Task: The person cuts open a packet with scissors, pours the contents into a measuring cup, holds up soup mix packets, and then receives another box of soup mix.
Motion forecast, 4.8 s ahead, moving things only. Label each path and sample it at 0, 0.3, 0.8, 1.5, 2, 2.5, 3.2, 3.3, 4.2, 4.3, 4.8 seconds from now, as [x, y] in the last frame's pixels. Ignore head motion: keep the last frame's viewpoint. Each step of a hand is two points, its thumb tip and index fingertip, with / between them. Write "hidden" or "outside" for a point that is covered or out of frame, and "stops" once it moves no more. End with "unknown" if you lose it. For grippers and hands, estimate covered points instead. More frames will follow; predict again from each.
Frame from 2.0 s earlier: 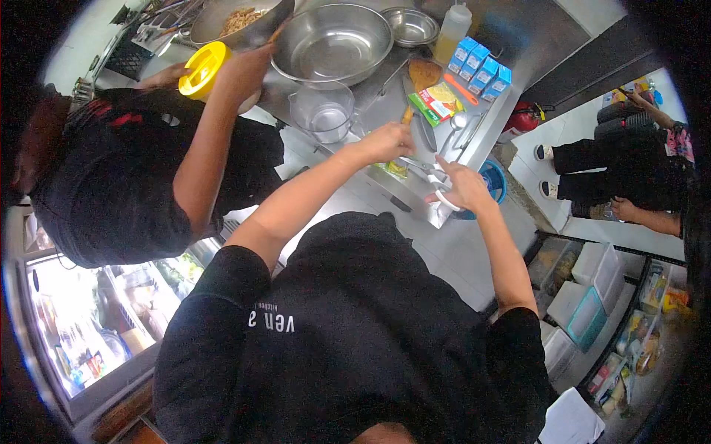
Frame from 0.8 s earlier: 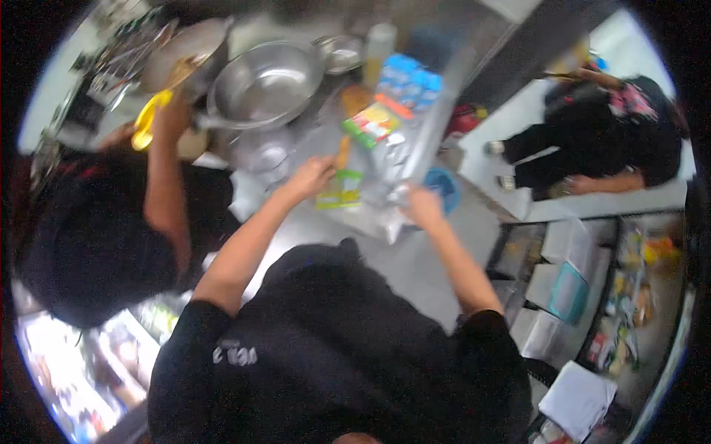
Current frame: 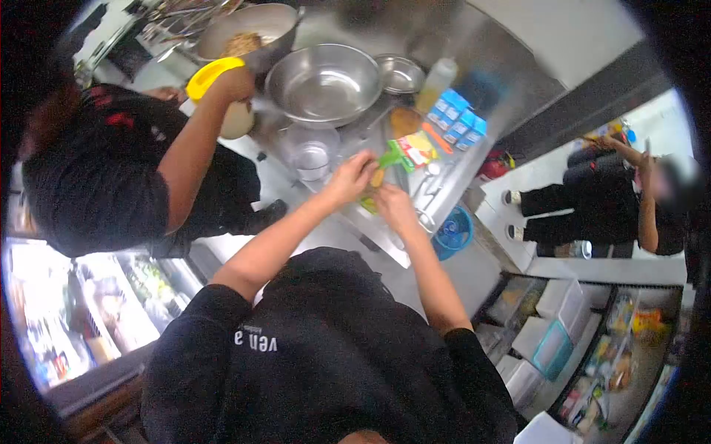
green and yellow soup mix packet: [373, 193] [365, 209] [377, 203] [374, 209] [380, 208] [380, 177] [340, 137] [336, 134] [304, 127] [302, 127] [308, 121]
left hand: [377, 166]/[373, 162] [343, 130]/[344, 134] [385, 184]/[360, 178] [378, 199]/[363, 187] [372, 199]/[367, 180] [371, 172]/[373, 148] [319, 118]/[320, 110] [316, 119]/[316, 111] [291, 129]/[290, 123] [289, 130]/[288, 124] [270, 137]/[269, 132]
right hand: [372, 199]/[372, 191] [377, 206]/[375, 205] [384, 207]/[387, 209] [382, 213]/[382, 213] [396, 208]/[399, 209] [392, 187]/[367, 193] [361, 143]/[357, 139] [357, 140]/[355, 136] [317, 123]/[319, 117] [314, 123]/[316, 116] [330, 132]/[329, 125]

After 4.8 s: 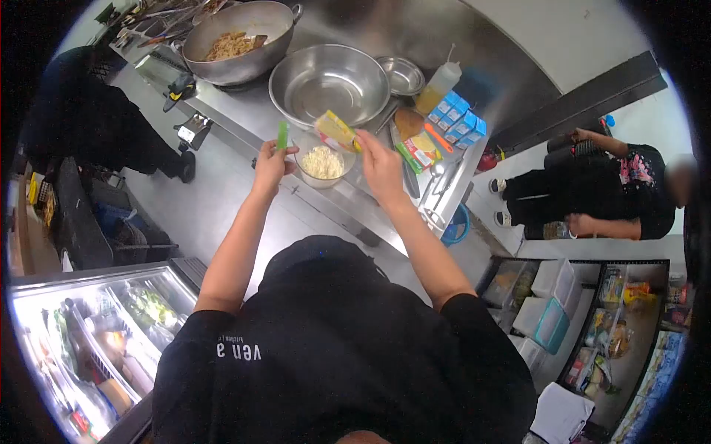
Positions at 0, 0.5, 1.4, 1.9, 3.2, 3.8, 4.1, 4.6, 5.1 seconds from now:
green and yellow soup mix packet: [338, 132] [342, 137] [365, 132] [365, 127] [370, 130] [359, 124] [358, 125] stops
left hand: [286, 147]/[282, 141] [273, 155]/[273, 131] [330, 130]/[331, 116] [337, 122]/[338, 108] [343, 119]/[348, 102] [330, 116]/[337, 99] [326, 119]/[332, 101] stops
right hand: [362, 144]/[360, 136] [366, 150]/[366, 143] [375, 157]/[368, 153] [369, 156]/[367, 152] [368, 161]/[368, 152] [361, 155]/[360, 147] [358, 157]/[357, 150] [355, 160]/[353, 154] [356, 163]/[354, 156]

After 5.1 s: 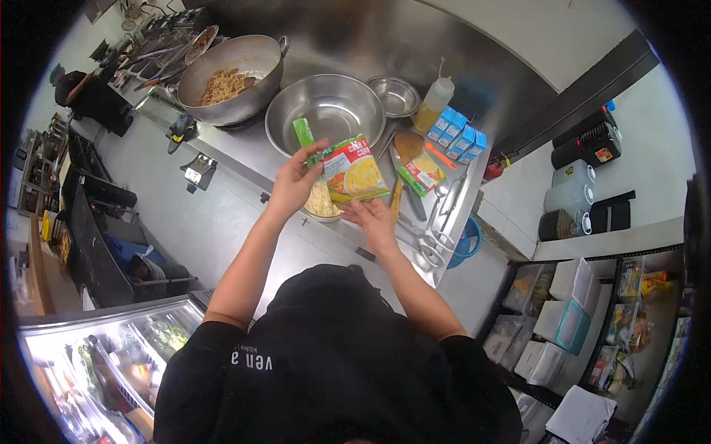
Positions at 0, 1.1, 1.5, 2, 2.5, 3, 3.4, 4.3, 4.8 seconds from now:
green and yellow soup mix packet: [352, 170] [354, 172] [353, 171] [351, 171] [351, 175] [354, 175] [352, 175] [349, 177] [354, 186]

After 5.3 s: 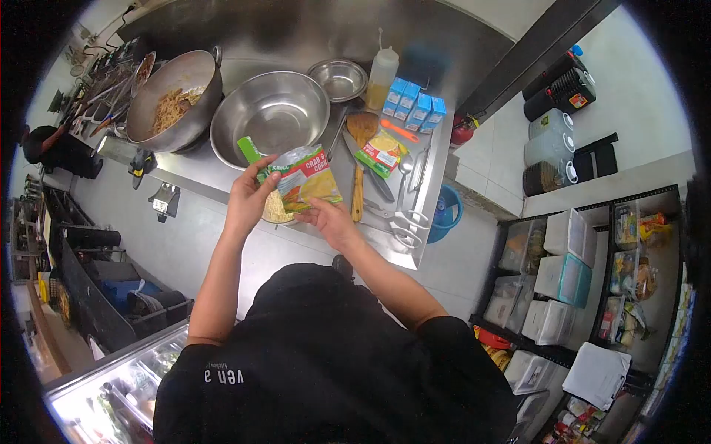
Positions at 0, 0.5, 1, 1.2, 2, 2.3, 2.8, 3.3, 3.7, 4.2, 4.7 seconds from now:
green and yellow soup mix packet: [306, 181] [309, 177] [283, 184] [257, 195] [205, 209] [204, 205] [209, 198] [228, 205] [244, 201] [250, 200] [249, 196]
left hand: [279, 175]/[277, 156] [283, 173]/[281, 158] [247, 172]/[251, 170] [207, 189]/[214, 189] [166, 224]/[170, 214] [174, 222]/[182, 211] [189, 210]/[199, 211] [202, 205]/[220, 205] [207, 199]/[230, 194] stops
right hand: [314, 199]/[306, 190] [316, 194]/[307, 186] [294, 201]/[286, 201] [270, 214]/[263, 213] [219, 232]/[217, 236] [218, 226]/[216, 236] [224, 230]/[222, 232] [248, 208]/[242, 213] [267, 202]/[258, 210] [276, 201]/[264, 207] [274, 196]/[261, 205]

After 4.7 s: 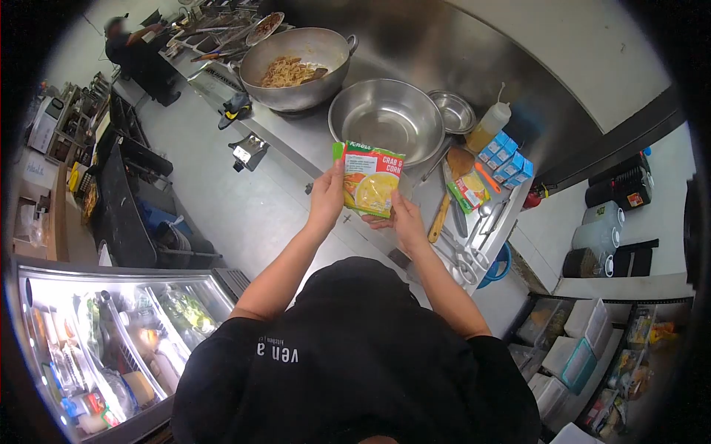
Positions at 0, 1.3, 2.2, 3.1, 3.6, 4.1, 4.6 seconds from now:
green and yellow soup mix packet: [371, 180] [396, 226] [345, 169] [294, 280] [315, 379] [445, 317] [502, 335]
green and yellow soup mix packet: [470, 191] [470, 191] [470, 191] [473, 187] [475, 224] [525, 295] [527, 313]
left hand: [338, 162]/[354, 168] [362, 230]/[364, 207] [321, 184]/[315, 169] [276, 302]/[272, 285] [300, 397]/[294, 384] [438, 323]/[431, 315] [504, 324]/[495, 312]
right hand: [396, 190]/[376, 193] [402, 243]/[403, 223] [429, 210]/[432, 196] [466, 192]/[466, 197] [490, 201]/[491, 193] [513, 256]/[502, 258] [507, 288]/[495, 290]

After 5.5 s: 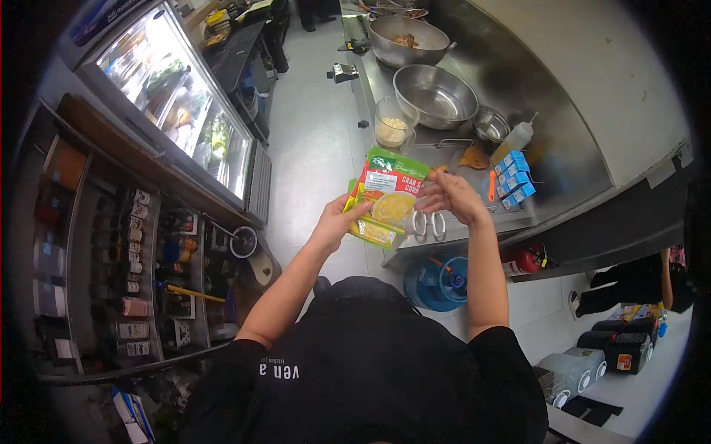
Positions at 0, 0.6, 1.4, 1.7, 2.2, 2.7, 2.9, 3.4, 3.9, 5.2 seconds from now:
green and yellow soup mix packet: [373, 231] [378, 242] [350, 229] [340, 227] [330, 225] [315, 234] [317, 231] [327, 217] [362, 206] [345, 212]
green and yellow soup mix packet: [392, 192] [394, 197] [598, 115] [674, 162] [485, 162] [457, 174] stops
left hand: [368, 205]/[368, 197] [373, 216]/[373, 207] [329, 222]/[337, 223] [319, 221]/[326, 222] [299, 217]/[315, 218] [286, 231]/[300, 227] [290, 228]/[301, 225] [299, 213]/[299, 200] [341, 201]/[337, 189] [309, 207]/[322, 199]
right hand: [439, 170]/[422, 182] [438, 186]/[424, 189] [605, 158]/[610, 150] [663, 188]/[674, 182] [508, 154]/[500, 152] [370, 221]/[372, 201] [353, 218]/[354, 202] [347, 211]/[336, 201] [386, 209]/[376, 189] [366, 227]/[358, 200]

